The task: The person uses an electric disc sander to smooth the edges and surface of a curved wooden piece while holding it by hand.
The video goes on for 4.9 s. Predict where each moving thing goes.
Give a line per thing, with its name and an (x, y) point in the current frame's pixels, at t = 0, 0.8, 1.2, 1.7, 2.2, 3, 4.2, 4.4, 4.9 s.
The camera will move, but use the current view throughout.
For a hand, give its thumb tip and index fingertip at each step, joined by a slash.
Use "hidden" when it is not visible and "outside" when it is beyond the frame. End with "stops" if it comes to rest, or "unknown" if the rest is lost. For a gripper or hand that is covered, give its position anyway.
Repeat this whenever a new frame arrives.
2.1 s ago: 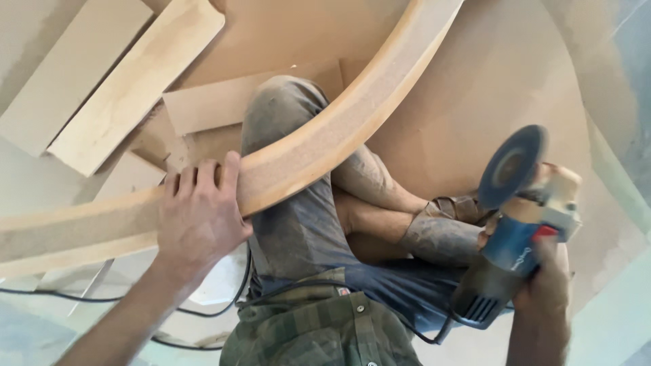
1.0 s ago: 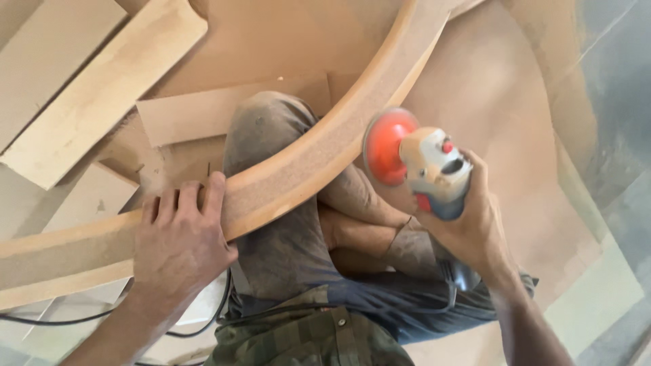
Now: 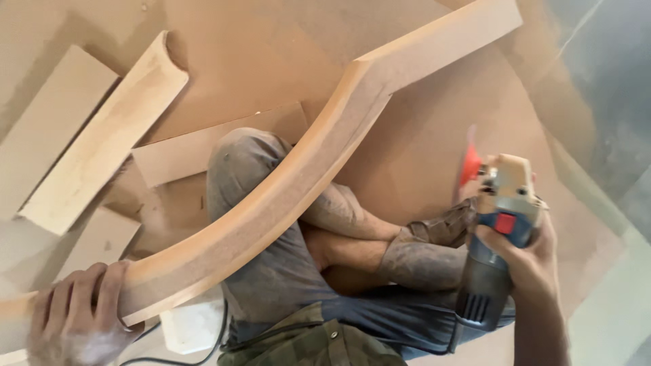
curved wooden piece: (209, 256) (201, 234) (221, 222) (254, 239) (188, 285) (176, 282) (185, 281) (185, 280) (175, 283)
electric sander with orange disc: (498, 230) (512, 275) (519, 290) (525, 287) (495, 271) (387, 229) (510, 198) (435, 221) (379, 234)
left hand: (148, 293)/(117, 262) (243, 266)/(214, 188) (346, 163)/(334, 106) (327, 178)/(314, 98) (286, 229)/(243, 168) (246, 274)/(232, 189) (247, 278)/(234, 192) (245, 277)/(231, 190) (235, 281)/(227, 192)
right hand: (480, 231)/(503, 195) (503, 271)/(512, 247) (507, 283)/(513, 258) (509, 281)/(524, 254) (467, 274)/(521, 235) (368, 244)/(418, 193) (475, 202)/(558, 163) (410, 234)/(472, 186) (363, 251)/(408, 198)

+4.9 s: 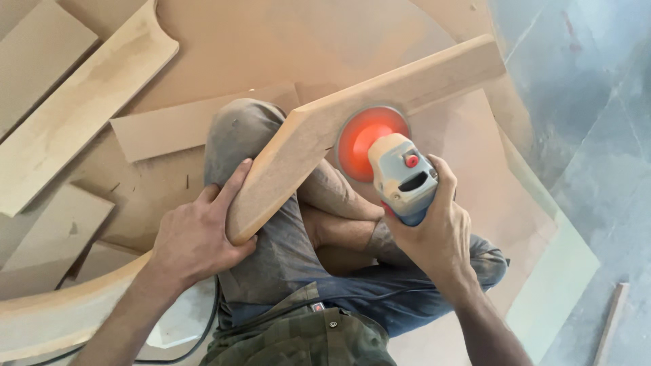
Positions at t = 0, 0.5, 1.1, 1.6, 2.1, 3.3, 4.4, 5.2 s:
curved wooden piece: (193, 249) (192, 249) (198, 249) (202, 250) (198, 247) (201, 250) (212, 242) (209, 231)
electric sander with orange disc: (405, 190) (389, 189) (461, 168) (539, 135) (424, 192) (486, 155) (503, 198) (399, 177)
left hand: (254, 246)/(248, 155) (254, 249)/(248, 156) (258, 248)/(251, 157) (262, 246)/(249, 158) (257, 244)/(248, 156) (262, 248)/(249, 164) (298, 195)/(276, 126) (292, 190)/(275, 116)
right hand: (386, 208)/(435, 155) (377, 210)/(421, 155) (437, 179)/(499, 134) (509, 144)/(583, 111) (404, 210)/(456, 160) (461, 167)/(525, 125) (468, 206)/(537, 174) (379, 194)/(427, 140)

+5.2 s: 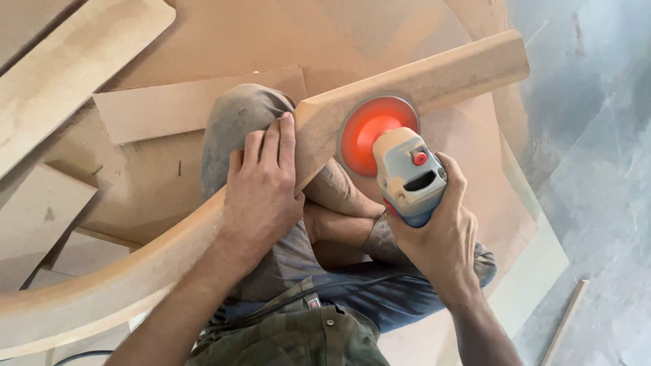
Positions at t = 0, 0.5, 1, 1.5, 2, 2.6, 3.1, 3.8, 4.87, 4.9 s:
curved wooden piece: (206, 232) (215, 232) (222, 223) (219, 223) (211, 231) (211, 227) (211, 227) (219, 220) (229, 213) (228, 213)
electric sander with orange disc: (410, 188) (458, 174) (545, 147) (533, 197) (428, 190) (400, 200) (409, 181) (512, 153) (543, 158) (550, 155)
right hand: (387, 203)/(443, 154) (432, 186)/(498, 143) (514, 153)/(592, 122) (497, 200)/(573, 172) (401, 205)/(460, 155) (381, 224)/(427, 162) (393, 202)/(446, 145) (485, 163)/(558, 124) (521, 164)/(593, 131) (524, 162)/(596, 129)

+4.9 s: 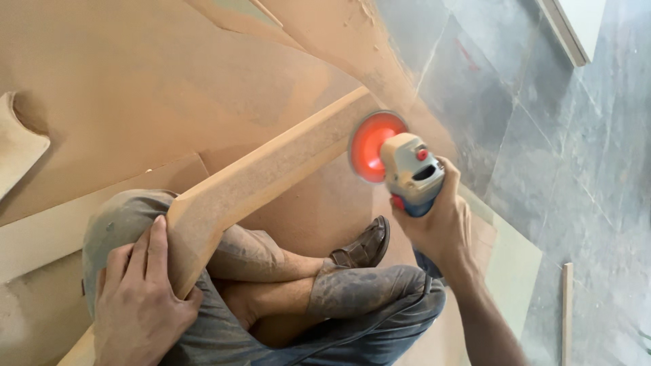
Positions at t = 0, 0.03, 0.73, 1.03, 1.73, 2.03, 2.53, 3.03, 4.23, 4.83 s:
curved wooden piece: (94, 346) (93, 346) (86, 349) (82, 356) (90, 350) (86, 351) (84, 348) (83, 349) (77, 357) (69, 363)
electric sander with orange disc: (412, 188) (417, 183) (406, 187) (431, 173) (307, 240) (293, 245) (295, 241) (435, 173) (329, 245) (313, 240)
left hand: (193, 289)/(159, 216) (194, 290)/(160, 217) (187, 292)/(151, 220) (183, 291)/(148, 219) (189, 271)/(152, 207) (185, 274)/(149, 209) (184, 272)/(149, 208) (188, 276)/(152, 204) (182, 280)/(154, 202) (181, 281)/(147, 204)
right hand: (397, 197)/(441, 155) (399, 194)/(443, 152) (390, 199)/(433, 154) (410, 182)/(456, 144) (303, 261)/(327, 206) (291, 266)/(311, 210) (297, 261)/(319, 206) (409, 181)/(457, 151) (311, 264)/(348, 208) (297, 262)/(330, 204)

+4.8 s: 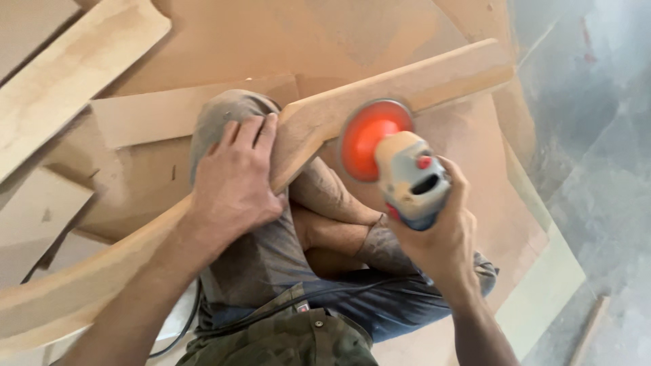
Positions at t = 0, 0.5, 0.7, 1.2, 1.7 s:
curved wooden piece: (188, 232) (149, 255) (153, 261) (191, 255) (225, 214)
electric sander with orange disc: (412, 191) (468, 226) (463, 229) (444, 233) (420, 217)
left hand: (279, 196)/(269, 115) (246, 240)/(193, 160) (244, 251)/(176, 160) (317, 145)/(302, 85) (328, 124)/(337, 51)
right hand: (388, 209)/(443, 158) (445, 227)/(495, 203) (441, 230)/(482, 208) (458, 221)/(455, 208) (424, 212)/(420, 201)

